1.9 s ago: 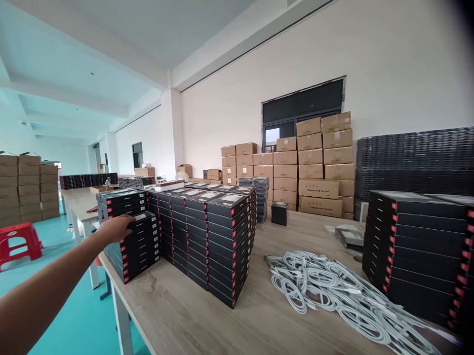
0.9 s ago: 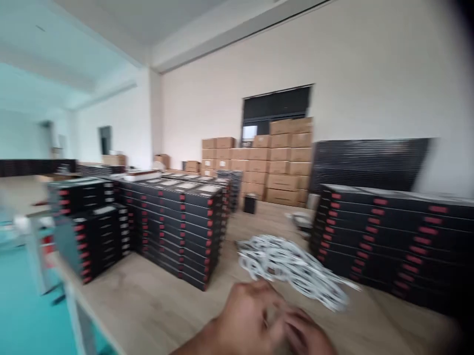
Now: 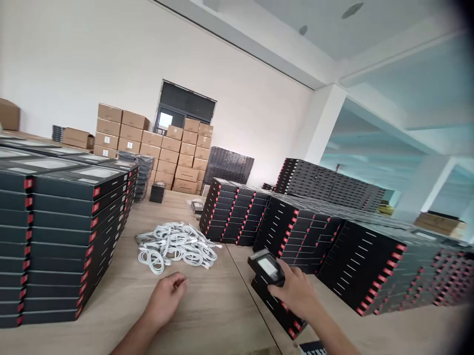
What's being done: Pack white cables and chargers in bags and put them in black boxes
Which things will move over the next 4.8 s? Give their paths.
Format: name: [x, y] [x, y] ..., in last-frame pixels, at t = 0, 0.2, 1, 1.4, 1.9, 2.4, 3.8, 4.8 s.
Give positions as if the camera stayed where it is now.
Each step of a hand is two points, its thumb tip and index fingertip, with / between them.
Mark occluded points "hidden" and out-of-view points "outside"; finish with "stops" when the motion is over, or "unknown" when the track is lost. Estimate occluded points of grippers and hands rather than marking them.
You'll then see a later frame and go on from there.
black retail box: [267, 269] [201, 266] [163, 286] [167, 292] [161, 290] [121, 308] [114, 314] [114, 314]
clear plastic tray with white charger: [267, 267] [201, 262] hidden hidden hidden [199, 307] [179, 337] [179, 337]
coiled white cable: hidden hidden hidden hidden hidden hidden [182, 270] [194, 278]
left hand: [189, 279]/[189, 286] [184, 262]/[183, 255] [172, 296]/[187, 258] [171, 306]/[194, 267] [170, 293]/[185, 255] [148, 289]/[150, 258] [182, 265]/[177, 260] [186, 268]/[189, 287]
right hand: [269, 283]/[272, 261] [206, 285]/[216, 246] [188, 283]/[185, 260] [196, 286]/[191, 263] [189, 273]/[189, 277] [202, 269]/[202, 273] [191, 261]/[192, 257] [210, 253]/[207, 257]

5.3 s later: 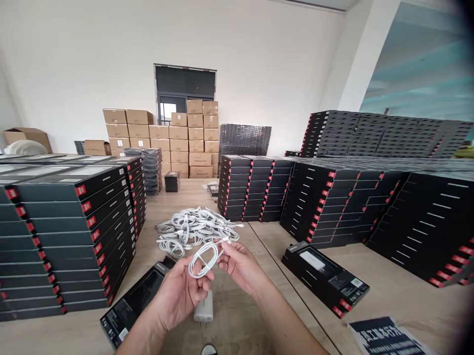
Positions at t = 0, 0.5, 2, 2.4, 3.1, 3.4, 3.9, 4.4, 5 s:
coiled white cable: [204, 260] [209, 254] [215, 257] [210, 256] [209, 263] [210, 260] [206, 254] [208, 261] [206, 265]
left hand: [197, 254]/[196, 271] [201, 252]/[204, 269] [208, 258]/[212, 266] [204, 254]/[204, 265] [204, 257]/[206, 268] [204, 258]/[211, 264] [201, 254]/[202, 257] [205, 260]/[206, 264] [208, 259]/[208, 262]
right hand: [222, 241]/[216, 244] [231, 232]/[224, 242] [226, 236]/[225, 244] [225, 238]/[228, 237] [223, 241]/[224, 246] [231, 232]/[230, 239] [217, 252]/[217, 258] [214, 245]/[215, 256] [215, 244]/[215, 241]

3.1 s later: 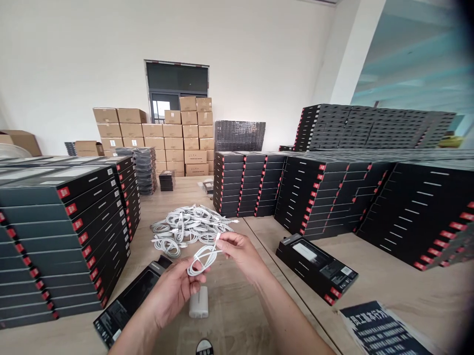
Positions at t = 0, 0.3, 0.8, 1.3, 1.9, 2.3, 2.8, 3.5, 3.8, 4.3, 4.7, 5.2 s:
clear plastic tray with white charger: [201, 319] [201, 319] [201, 319] [201, 319] [201, 319] [201, 319] [201, 319] [199, 249] [190, 248] [187, 244] [185, 247] [183, 257]
coiled white cable: [203, 259] [203, 256] [200, 250] [202, 257] [200, 262] [204, 265] [232, 260] [218, 254] [200, 260] [194, 260] [192, 263] [190, 271]
left hand: [198, 254]/[200, 265] [197, 255]/[205, 261] [194, 251]/[196, 254] [199, 257]/[200, 261] [201, 255]/[202, 259] [213, 266]/[214, 265] [196, 288]/[183, 297] [199, 262]/[187, 248] [193, 255]/[184, 244] [188, 255]/[178, 238] [188, 252]/[178, 243] [188, 259]/[186, 241]
right hand: [216, 237]/[218, 242] [224, 228]/[224, 235] [211, 248]/[211, 255] [207, 241]/[209, 252] [208, 240]/[209, 238] [208, 239]/[201, 244] [237, 225]/[233, 248] [228, 230]/[216, 228] [203, 247]/[202, 231] [204, 247]/[200, 238] [197, 257]/[194, 242] [195, 262]/[188, 248]

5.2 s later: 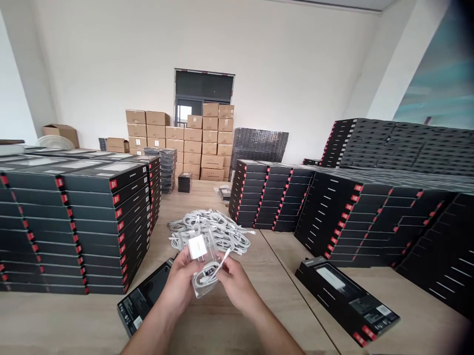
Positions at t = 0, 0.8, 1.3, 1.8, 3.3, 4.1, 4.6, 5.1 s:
clear plastic tray with white charger: [201, 260] [201, 256] [207, 264] [207, 264] [200, 269] [194, 262] [198, 266] [203, 271]
coiled white cable: [207, 275] [210, 271] [214, 283] [213, 280] [204, 288] [199, 278] [201, 285] [203, 292]
left hand: [207, 263]/[205, 245] [208, 259]/[201, 239] [215, 268]/[211, 245] [214, 266]/[209, 243] [202, 271]/[202, 248] [194, 267]/[196, 242] [197, 272]/[200, 247] [201, 280]/[207, 251]
right hand: [211, 267]/[205, 252] [222, 251]/[227, 248] [224, 251]/[221, 244] [223, 254]/[215, 241] [218, 271]/[206, 244] [210, 275]/[214, 239] [212, 286]/[201, 258] [210, 277]/[211, 245]

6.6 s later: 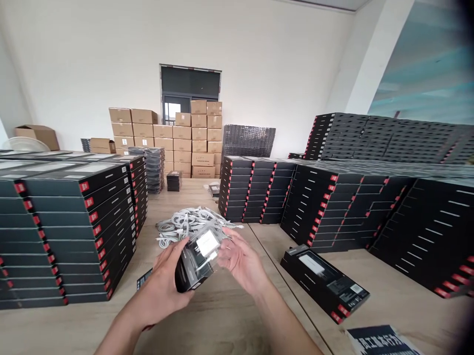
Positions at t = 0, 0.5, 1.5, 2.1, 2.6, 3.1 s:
black retail box: [176, 276] [203, 275] [200, 267] stops
clear plastic tray with white charger: [204, 248] [212, 240] [202, 269] stops
left hand: [189, 286]/[190, 237] [211, 291]/[189, 233] [190, 264]/[189, 241] [189, 259]/[189, 248] [189, 257]/[196, 252] [187, 261]/[195, 253]
right hand: [232, 234]/[225, 228] [226, 240]/[220, 231] [220, 242]/[220, 230] [215, 250]/[220, 244] [215, 250]/[209, 249] [214, 256]/[209, 251]

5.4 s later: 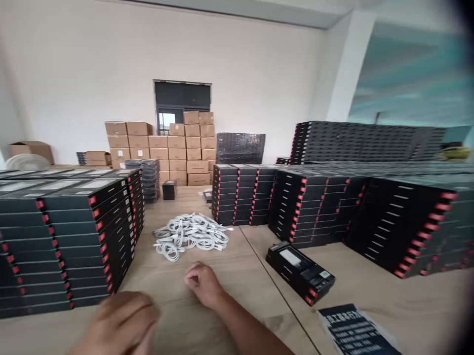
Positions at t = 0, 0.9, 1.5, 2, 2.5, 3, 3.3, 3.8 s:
black retail box: [301, 268] [191, 257] [178, 251] [180, 270] [179, 271] [181, 275] [174, 271] [161, 277]
clear plastic tray with white charger: [291, 258] [188, 251] hidden hidden hidden hidden hidden [213, 248]
right hand: [190, 279]/[184, 284] [199, 269]/[202, 234] [195, 266]/[190, 249] [202, 276]/[192, 260] [206, 272]/[196, 255] [209, 271]/[201, 255] [206, 260]/[198, 255] [227, 238]/[231, 241]

